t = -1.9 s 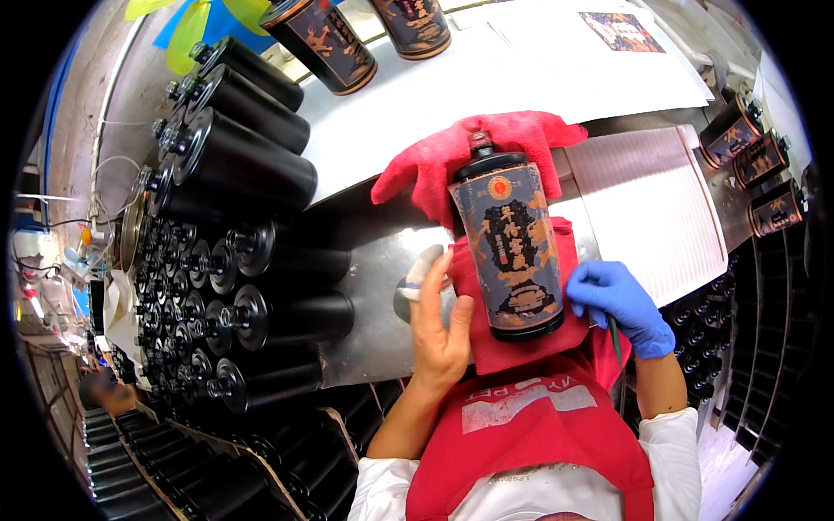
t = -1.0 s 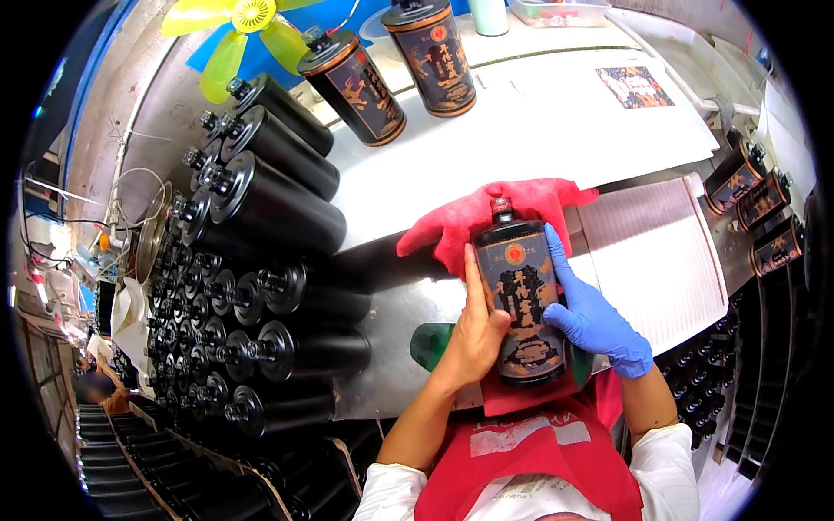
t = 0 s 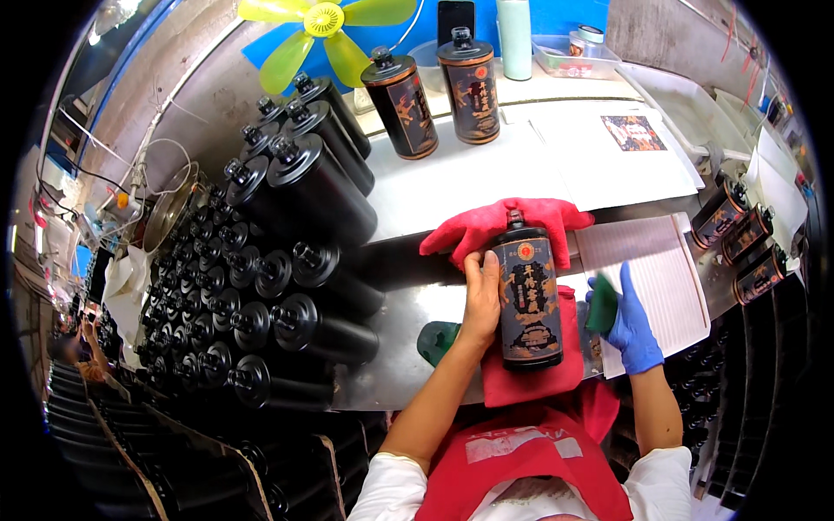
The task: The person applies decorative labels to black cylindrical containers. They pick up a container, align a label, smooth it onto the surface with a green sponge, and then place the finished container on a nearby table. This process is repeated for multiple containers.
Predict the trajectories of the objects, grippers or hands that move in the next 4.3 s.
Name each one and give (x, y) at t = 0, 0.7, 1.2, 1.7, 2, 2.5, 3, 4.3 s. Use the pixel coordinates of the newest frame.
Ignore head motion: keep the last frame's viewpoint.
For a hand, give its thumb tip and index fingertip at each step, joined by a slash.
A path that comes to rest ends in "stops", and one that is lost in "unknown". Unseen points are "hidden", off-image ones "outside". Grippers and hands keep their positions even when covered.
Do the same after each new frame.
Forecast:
black cylindrical bottle: (528, 294) (526, 291) (526, 291) (528, 303) (528, 293) (528, 299) (523, 299) (495, 313)
grey and orange decorative label: (529, 298) (526, 293) (526, 293) (529, 307) (529, 298) (529, 302) (524, 302) (493, 317)
green squeegee: (602, 305) (530, 204) (568, 332) (569, 287) (579, 290) (584, 311) (571, 313) (542, 236)
green squeegee: (438, 343) (444, 331) (476, 306) (480, 289) (481, 295) (473, 320) (479, 329) (437, 344)
left hand: (490, 255)/(494, 256) (449, 338)/(427, 317) (485, 299)/(469, 287) (480, 278)/(468, 274) (482, 285)/(464, 277) (474, 306)/(460, 300) (476, 317)/(463, 311) (488, 372)/(469, 323)
right hand: (619, 267)/(593, 276) (531, 216)/(521, 200) (564, 331)/(575, 313) (570, 268)/(571, 255) (578, 282)/(585, 259) (589, 296)/(594, 279) (575, 301)/(581, 281) (544, 239)/(545, 226)

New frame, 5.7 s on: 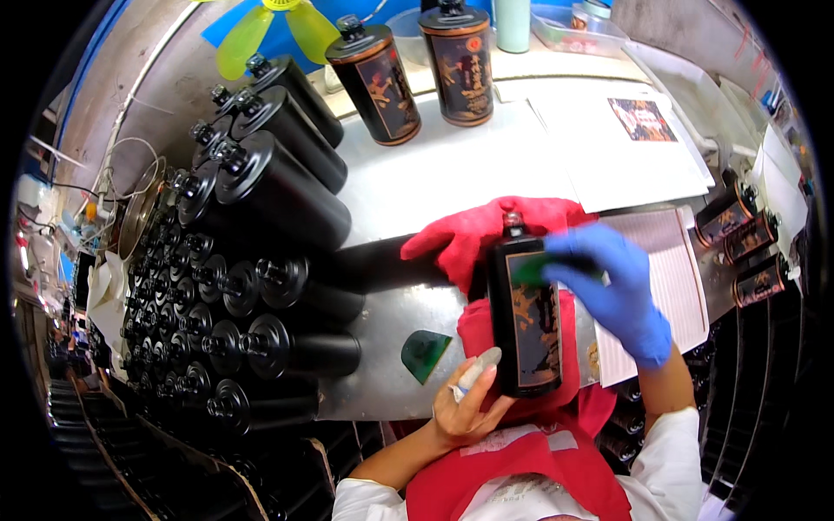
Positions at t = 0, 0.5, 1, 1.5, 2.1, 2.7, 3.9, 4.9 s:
grey and orange decorative label: (534, 319) (544, 314) (544, 316) (534, 318) (556, 313) (547, 314) (550, 307) (525, 318)
green squeegee: (547, 267) (548, 395) (529, 220) (578, 404) (627, 350) (683, 376) (679, 371) (652, 358)
left hand: (515, 387)/(495, 365) (529, 396)/(488, 361) (532, 394)/(483, 347) (537, 388)/(502, 314) (555, 384)/(544, 336) (549, 400)/(505, 360) (540, 399)/(485, 349) (524, 399)/(477, 323)
right hand: (556, 269)/(555, 245) (567, 409)/(567, 399) (537, 224)/(539, 208) (603, 405)/(605, 392) (639, 335)/(633, 323) (702, 329)/(695, 353) (692, 322)/(684, 338) (656, 306)/(645, 333)

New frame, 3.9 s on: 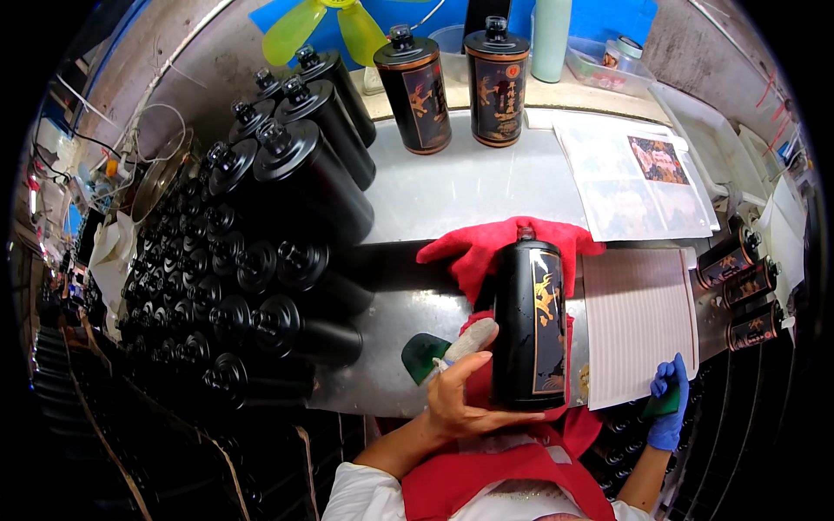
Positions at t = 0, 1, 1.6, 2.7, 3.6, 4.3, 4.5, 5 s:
black cylindrical bottle: (529, 323) (519, 327) (511, 329) (525, 326) stops
grey and orange decorative label: (547, 323) (521, 333) (513, 334) (528, 331) stops
green squeegee: (663, 402) (637, 385) (599, 389) (584, 344) (558, 287) (556, 291) (558, 292) (575, 305)
left hand: (528, 410)/(483, 354) (512, 410)/(477, 332) (505, 406)/(469, 327) (521, 402)/(488, 320) (513, 403)/(486, 320) (513, 404)/(487, 320) (517, 401)/(487, 321) (516, 399)/(481, 329)
right hand: (680, 357)/(671, 371) (646, 337)/(633, 361) (585, 340)/(575, 355) (582, 281)/(567, 297) (556, 273)/(557, 245) (554, 284)/(562, 251) (556, 286)/(563, 254) (584, 293)/(582, 266)

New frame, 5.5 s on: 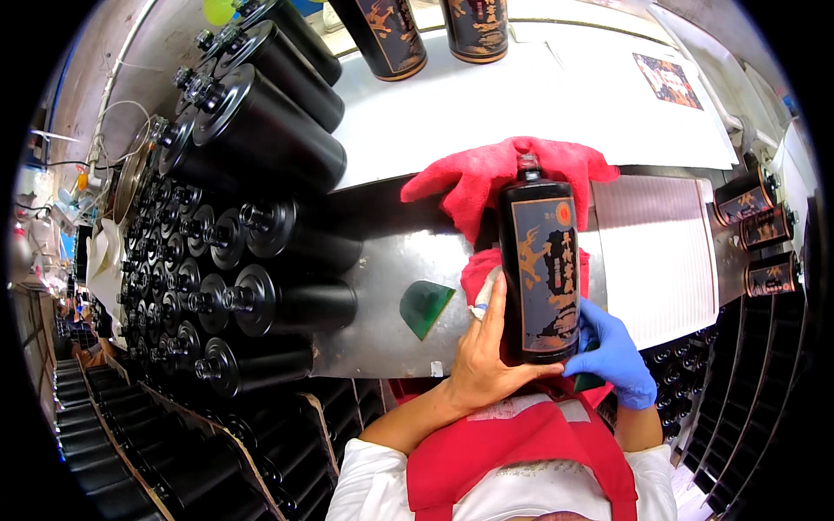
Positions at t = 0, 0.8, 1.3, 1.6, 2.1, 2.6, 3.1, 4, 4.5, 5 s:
black cylindrical bottle: (540, 267) (543, 261) (544, 262) (537, 262) (533, 267) (536, 238) (535, 267) (512, 240) stops
grey and orange decorative label: (547, 274) (560, 261) (557, 265) (544, 268) (538, 273) (543, 224) (679, 224) (656, 293) (667, 336) (782, 143)
green squeegee: (588, 382) (591, 374) (597, 374) (590, 374) (598, 365) (605, 332) (720, 295) (711, 364) (717, 361) hidden
left hand: (556, 368)/(499, 273) (535, 357)/(500, 266) (543, 353)/(504, 260) (539, 358)/(521, 286) (520, 353)/(517, 337) (593, 348)/(595, 314) (557, 312)/(486, 220) (652, 272)/(650, 261) (652, 361)/(660, 325) (651, 301)/(653, 247)
right hand: (559, 373)/(565, 296) (572, 357)/(555, 316) (569, 359)/(564, 301) (562, 353)/(558, 302) (575, 341)/(565, 294) (563, 338)/(580, 304) (727, 236)/(721, 233) (642, 377)/(649, 360) (708, 330)/(698, 306) unknown

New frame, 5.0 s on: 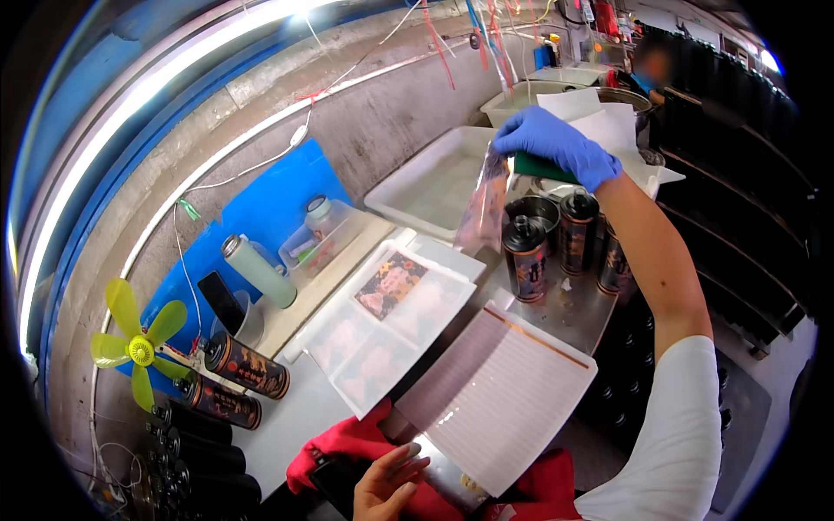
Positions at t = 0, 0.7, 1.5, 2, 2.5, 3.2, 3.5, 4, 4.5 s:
black cylindrical bottle: (341, 485) (341, 485) (341, 485) (360, 501) (371, 492) (363, 495) stops
grey and orange decorative label: (485, 202) (524, 218) (526, 178) (411, 365) (405, 464) outside (370, 511) (364, 510) (359, 503)
green squeegee: (541, 167) (547, 173) (553, 177) (480, 371) (448, 478) outside (405, 488) (398, 489) (397, 482)
left hand: (415, 484)/(406, 449) (381, 472)/(375, 447) (395, 484)/(386, 458) (377, 511)/(325, 492) (370, 510)/(349, 476) outside (343, 502)/(341, 498) (333, 496)/(333, 494) (325, 490)/(323, 489)
right hand: (498, 149)/(501, 148) (541, 220)/(544, 211) (528, 158)/(533, 152) (431, 340)/(429, 331) (403, 454)/(407, 443) outside (357, 480)/(357, 470) (359, 475)/(368, 474) (361, 464)/(368, 463)

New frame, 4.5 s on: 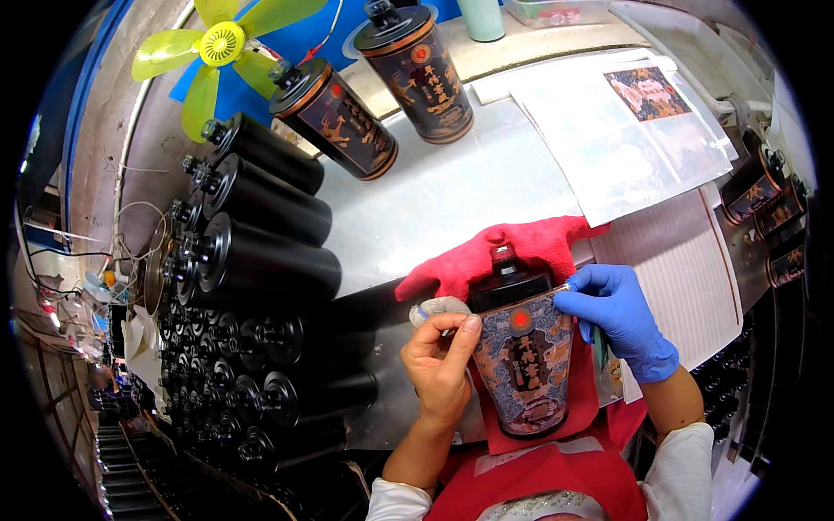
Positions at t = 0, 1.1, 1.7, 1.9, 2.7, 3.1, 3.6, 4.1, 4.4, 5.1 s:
green squeegee: (598, 349) (606, 381) (605, 433) (605, 436) (602, 432) (602, 432) (601, 431) (598, 358) (588, 349) (590, 347)
left hand: (474, 321)/(470, 318) (479, 363)/(478, 364) (499, 419)/(490, 423) (497, 417)/(490, 423) (496, 411)/(490, 417) (495, 420)/(486, 423) (494, 412)/(489, 406) (482, 343)/(472, 327) (472, 322)/(466, 318) (472, 323)/(466, 323)
right hand: (559, 299)/(560, 300) (565, 345)/(565, 348) (565, 400)/(573, 406) (567, 401)/(575, 408) (562, 402)/(575, 406) (564, 406)/(577, 410) (563, 404)/(572, 399) (561, 315)/(555, 305) (556, 294)/(557, 293) (560, 291)/(562, 291)

